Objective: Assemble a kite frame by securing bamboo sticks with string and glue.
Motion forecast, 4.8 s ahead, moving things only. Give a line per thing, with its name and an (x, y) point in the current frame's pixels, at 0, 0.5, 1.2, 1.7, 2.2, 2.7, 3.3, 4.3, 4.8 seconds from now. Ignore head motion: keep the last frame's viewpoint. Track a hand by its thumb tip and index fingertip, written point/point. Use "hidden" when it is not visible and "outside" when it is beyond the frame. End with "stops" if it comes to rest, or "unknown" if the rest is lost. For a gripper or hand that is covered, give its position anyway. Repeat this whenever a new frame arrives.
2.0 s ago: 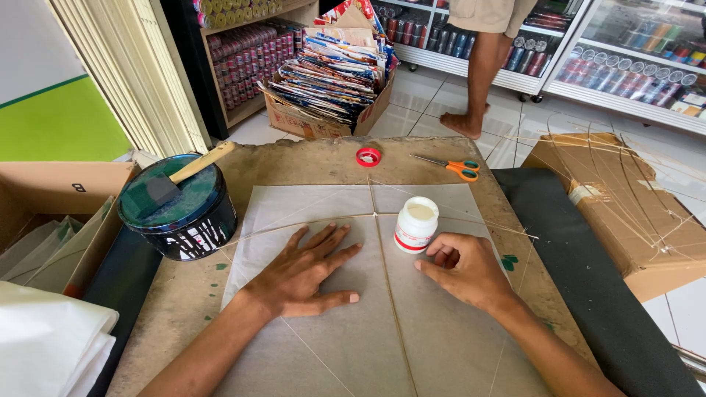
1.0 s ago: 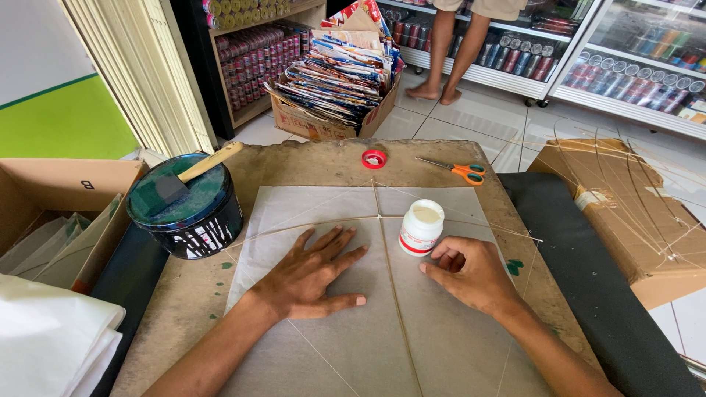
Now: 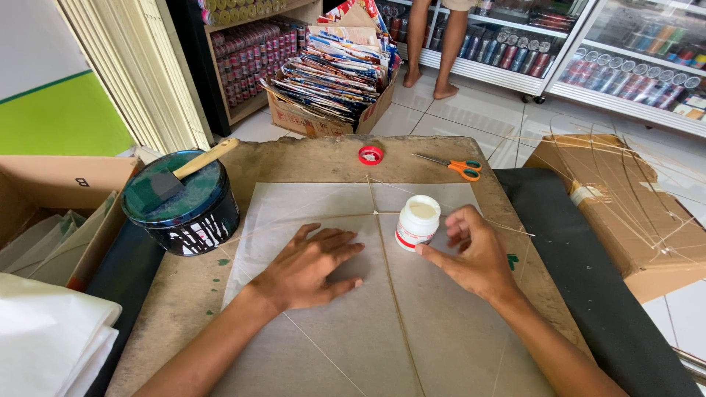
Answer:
bamboo and string kite frame: (376, 213) (376, 213) (353, 225) (336, 240) (339, 237) (337, 239) (339, 234) (337, 232) (333, 232)
left hand: (354, 282)/(361, 250) (342, 224)/(348, 225) (321, 239)/(328, 242) (310, 255)/(315, 262) (315, 253)/(320, 258) (316, 256)/(321, 259) (317, 250)/(323, 247) (315, 254)/(328, 233) (312, 255)/(330, 231)
right hand: (421, 250)/(447, 229) (408, 250)/(436, 200) (414, 258)/(442, 198) (410, 259)/(436, 200) stops

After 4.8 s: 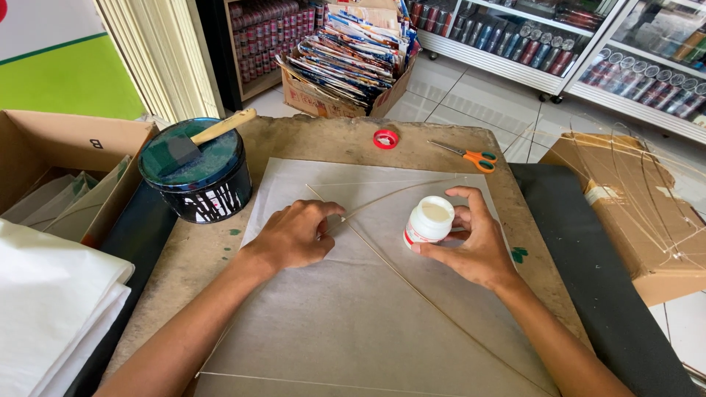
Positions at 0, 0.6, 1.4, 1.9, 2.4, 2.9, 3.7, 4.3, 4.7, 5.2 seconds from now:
left hand: (320, 239)/(339, 217) (322, 241)/(340, 221) (321, 237)/(339, 221) (322, 234)/(338, 219) (320, 231)/(336, 219) (322, 231)/(337, 222) (321, 229)/(336, 215) (325, 233)/(338, 220) (327, 230)/(334, 229) (327, 229)/(331, 231)
right hand: (418, 253)/(448, 195) (421, 254)/(448, 191) (433, 262)/(456, 190) (433, 265)/(454, 192) (432, 264)/(453, 191) (432, 263)/(452, 191) (426, 264)/(450, 188) (426, 261)/(451, 190) (425, 262)/(452, 188) (431, 265)/(457, 184)

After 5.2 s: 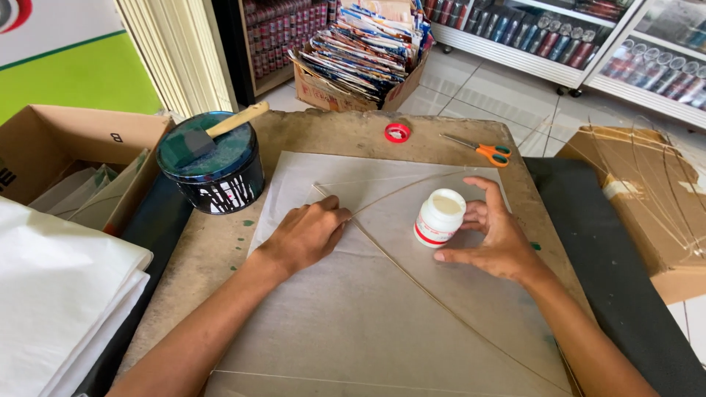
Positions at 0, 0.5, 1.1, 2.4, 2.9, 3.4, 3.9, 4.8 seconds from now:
left hand: (337, 225)/(342, 228) (337, 224)/(345, 220) (336, 223)/(347, 218) (337, 225)/(346, 219) (336, 224)/(346, 219) (335, 225)/(346, 217) (335, 225)/(344, 220) (343, 216)/(357, 217)
right hand: (443, 263)/(470, 181) (456, 260)/(473, 181) (441, 260)/(462, 183) (428, 257)/(456, 182) (428, 252)/(455, 185) (426, 252)/(452, 185) (429, 248)/(456, 183) (432, 247)/(471, 177)

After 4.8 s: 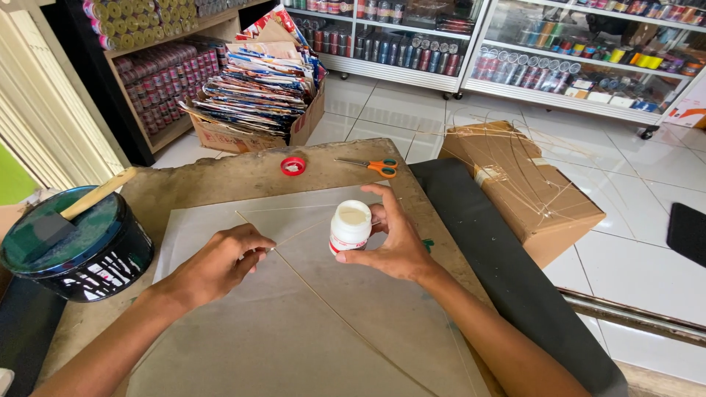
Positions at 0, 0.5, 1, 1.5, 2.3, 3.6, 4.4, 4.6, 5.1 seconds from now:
white glue jar with red label: (350, 228) (348, 228) (346, 228) (347, 230) (351, 209) stops
bamboo and string kite frame: (274, 248) (293, 251) (304, 255) (299, 253) (301, 257) stops
left hand: (256, 255)/(271, 252) (278, 254)/(290, 255) (287, 265)/(294, 260) (281, 262)/(285, 256) (286, 264)/(297, 263) (283, 263)/(296, 263) (285, 265)/(298, 262) stops
right hand: (342, 263)/(363, 190) (343, 262)/(363, 188) (342, 261)/(361, 187) (344, 264)/(359, 188) (346, 241)/(361, 171) (340, 220)/(348, 199) (337, 219)/(346, 205) (339, 221)/(350, 201) (344, 226)/(352, 188)

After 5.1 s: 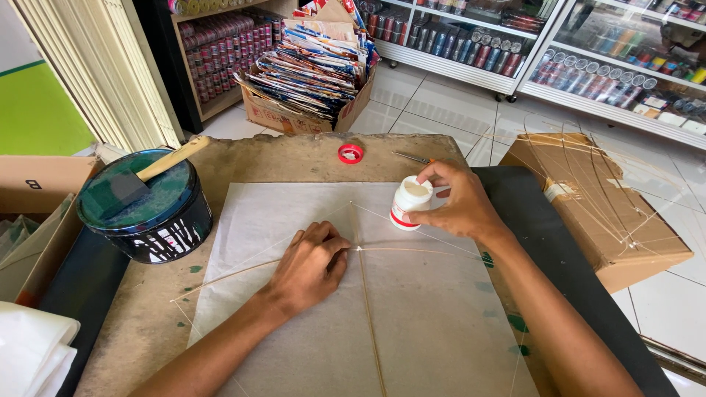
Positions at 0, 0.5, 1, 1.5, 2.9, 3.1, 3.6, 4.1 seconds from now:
right hand: (406, 224)/(418, 186) (378, 231)/(369, 211) (363, 225)/(352, 204) (366, 218)/(352, 195) (368, 218)/(352, 198) (369, 219)/(350, 195) (369, 223)/(350, 211) (367, 219)/(349, 197)

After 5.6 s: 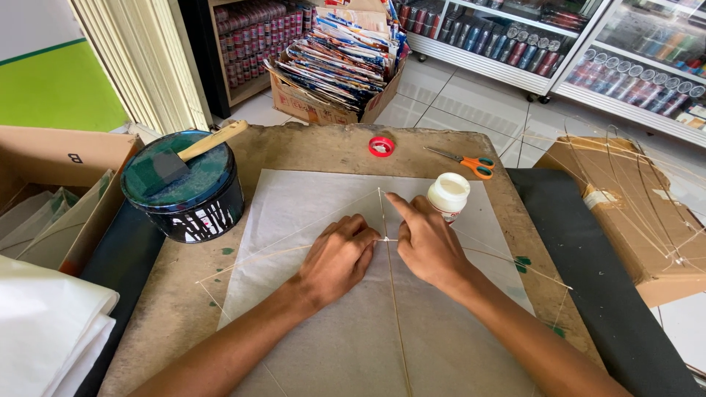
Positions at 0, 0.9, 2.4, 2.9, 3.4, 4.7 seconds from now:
right hand: (410, 226)/(389, 196) (418, 235)/(391, 226) (413, 236)/(389, 218) (391, 217)/(377, 193) (401, 220)/(381, 191) (398, 220)/(378, 194)

